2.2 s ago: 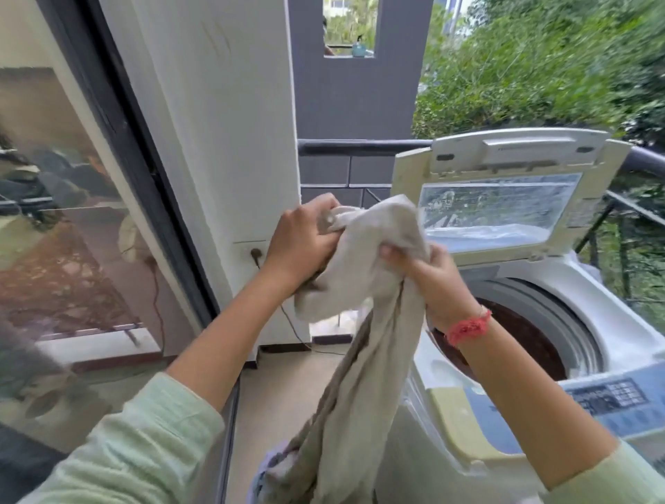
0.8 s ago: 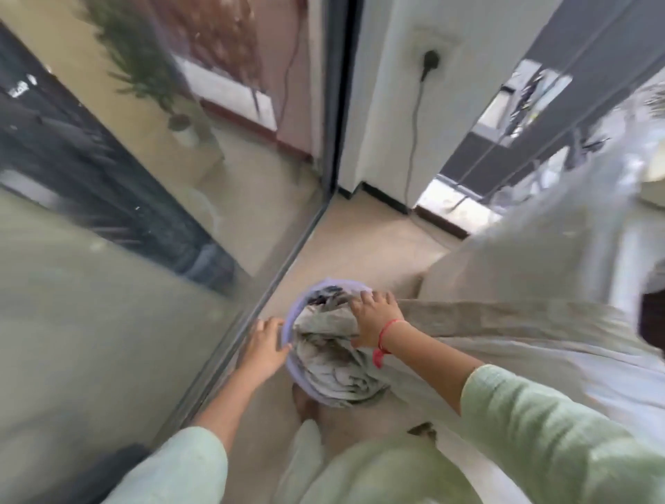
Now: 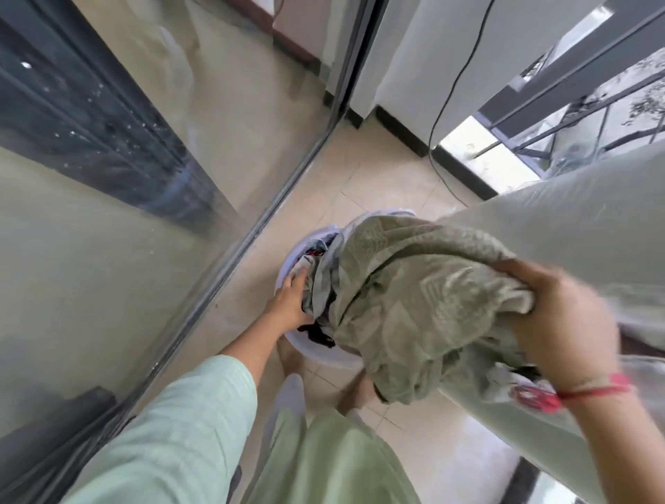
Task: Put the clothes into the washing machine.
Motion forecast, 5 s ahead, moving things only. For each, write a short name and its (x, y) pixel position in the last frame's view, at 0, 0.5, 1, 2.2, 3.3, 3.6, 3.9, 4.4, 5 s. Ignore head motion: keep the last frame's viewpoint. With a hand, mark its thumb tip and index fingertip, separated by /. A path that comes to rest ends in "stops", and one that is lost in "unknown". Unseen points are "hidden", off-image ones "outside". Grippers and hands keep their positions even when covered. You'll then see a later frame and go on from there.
large beige and white sheet: (426, 301) (461, 316) (639, 328) (549, 305) outside (658, 299) outside outside outside
left hand: (311, 320)/(305, 267) (444, 353)/(416, 256) (516, 326)/(530, 289) (544, 348)/(534, 233) outside (562, 369)/(566, 247) outside outside outside
right hand: (496, 302)/(488, 270) (532, 368)/(540, 270) outside outside/(659, 273) outside outside outside outside outside

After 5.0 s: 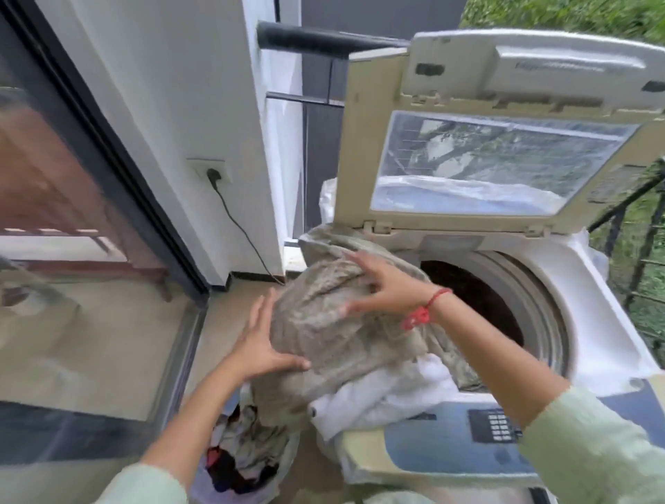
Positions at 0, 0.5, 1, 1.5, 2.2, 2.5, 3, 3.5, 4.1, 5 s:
large beige and white sheet: (343, 343) (373, 341) (413, 316) (377, 338) (441, 296) (448, 319) (417, 340) (420, 317) (454, 331) (431, 332)
left hand: (315, 365)/(275, 285) (355, 311)/(323, 292) (489, 318)/(467, 292) (301, 376)/(261, 318) (371, 302)/(372, 277) (440, 325)/(436, 300) (323, 290)/(299, 281) (309, 324)/(313, 324) (410, 339)/(393, 333) (408, 372)/(395, 324)
right hand: (342, 308)/(338, 254) (417, 284)/(409, 271) (493, 309)/(492, 276) (361, 290)/(347, 243) (502, 277)/(491, 241) (518, 316)/(505, 276) (427, 274)/(417, 255) (370, 325)/(353, 322) (487, 373)/(465, 334) (436, 352)/(414, 320)

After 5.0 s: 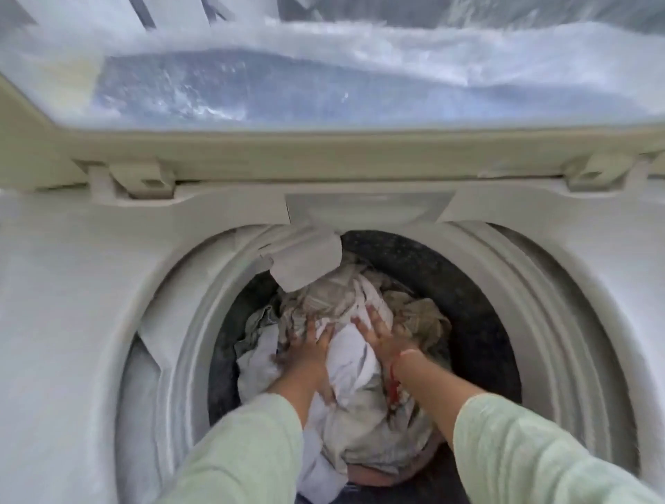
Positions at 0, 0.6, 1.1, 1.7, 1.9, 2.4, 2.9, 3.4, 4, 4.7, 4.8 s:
large beige and white sheet: (348, 374) (322, 433) stops
light beige ripped trousers: (139, 455) (139, 455) (139, 455) (139, 455) (139, 455) (145, 444) (120, 446) outside outside hidden hidden
left hand: (333, 403)/(328, 320) (324, 379)/(315, 343) unknown
right hand: (386, 366)/(356, 314) (378, 400)/(368, 343) unknown

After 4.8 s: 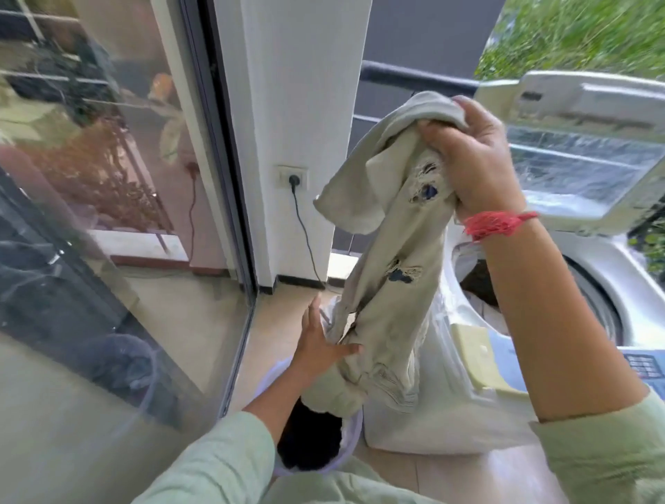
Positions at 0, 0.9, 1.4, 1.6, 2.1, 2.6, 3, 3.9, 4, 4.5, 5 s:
light beige ripped trousers: (390, 270) (321, 273) (486, 213) (546, 237) (548, 268) (586, 258) (547, 297) (602, 280) (579, 293) (532, 299) (503, 330)
left hand: (363, 347)/(323, 297) (284, 240)/(274, 248) (490, 130)/(443, 177) (594, 168)/(532, 190) (624, 206)/(594, 211) (502, 274)/(464, 233) (461, 293)/(449, 292) (500, 249)/(488, 255) (490, 273)/(480, 274) (497, 272)/(490, 267) (479, 305)/(475, 284)
right hand: (421, 128)/(423, 120) (467, 148)/(456, 141) outside outside (576, 280)/(571, 255) (660, 197)/(643, 219) (590, 277)/(583, 280) outside/(657, 228) (631, 268)/(617, 255) (554, 280)/(539, 273) (535, 334)/(503, 295)

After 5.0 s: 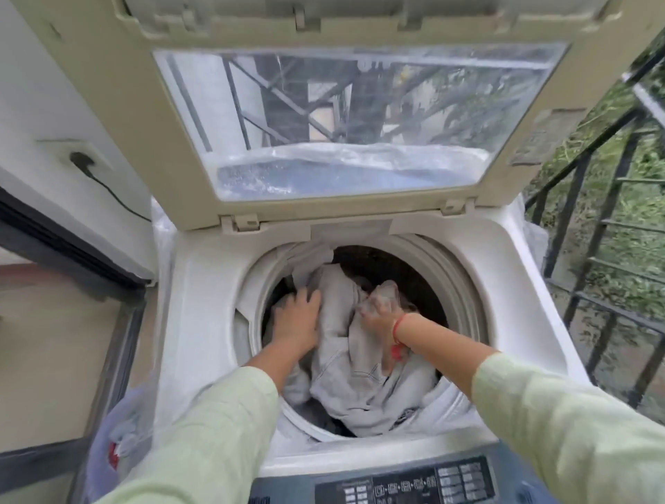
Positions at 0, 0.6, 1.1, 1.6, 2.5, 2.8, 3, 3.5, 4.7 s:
light beige ripped trousers: (348, 358) (344, 346) (334, 352) stops
black sweatpants: hidden hidden hidden outside (183, 448) (164, 451) (142, 443) outside outside
left hand: (317, 328)/(320, 293) (325, 382)/(314, 316) (324, 321)/(319, 302) outside (116, 502)/(120, 473) outside/(115, 468) (109, 488)/(100, 450) outside unknown
right hand: (387, 364)/(360, 301) (361, 362)/(345, 314) (366, 335)/(362, 308) outside (151, 500)/(171, 467) (159, 463)/(156, 462) (130, 449)/(131, 445) outside outside

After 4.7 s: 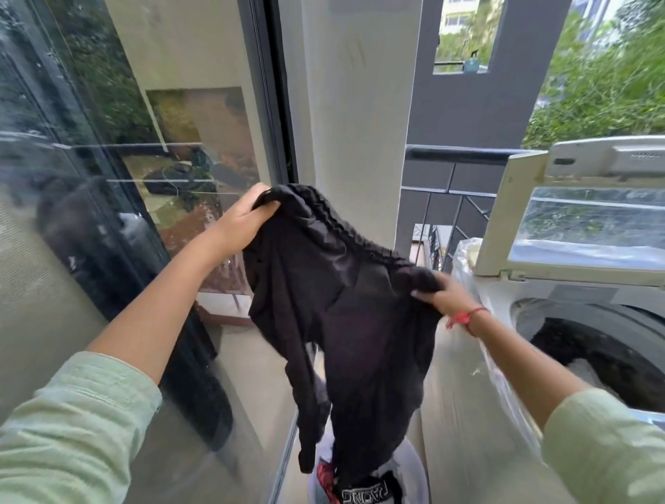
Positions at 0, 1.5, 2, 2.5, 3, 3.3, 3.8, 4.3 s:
black sweatpants: (348, 322) (508, 389) (508, 389) (493, 390) (572, 385) (561, 398) (587, 376) (587, 376)
left hand: (281, 200)/(284, 206) (654, 309)/(633, 299) (455, 400)/(441, 328) (468, 343)/(475, 336) (569, 358)/(574, 347) (564, 409)/(554, 407) (484, 333)/(470, 325) (318, 484)/(305, 468)
right hand: (420, 287)/(423, 279) outside (523, 359)/(492, 290) (533, 346)/(524, 339) outside (659, 397)/(635, 392) (568, 331)/(557, 322) (382, 414)/(377, 409)

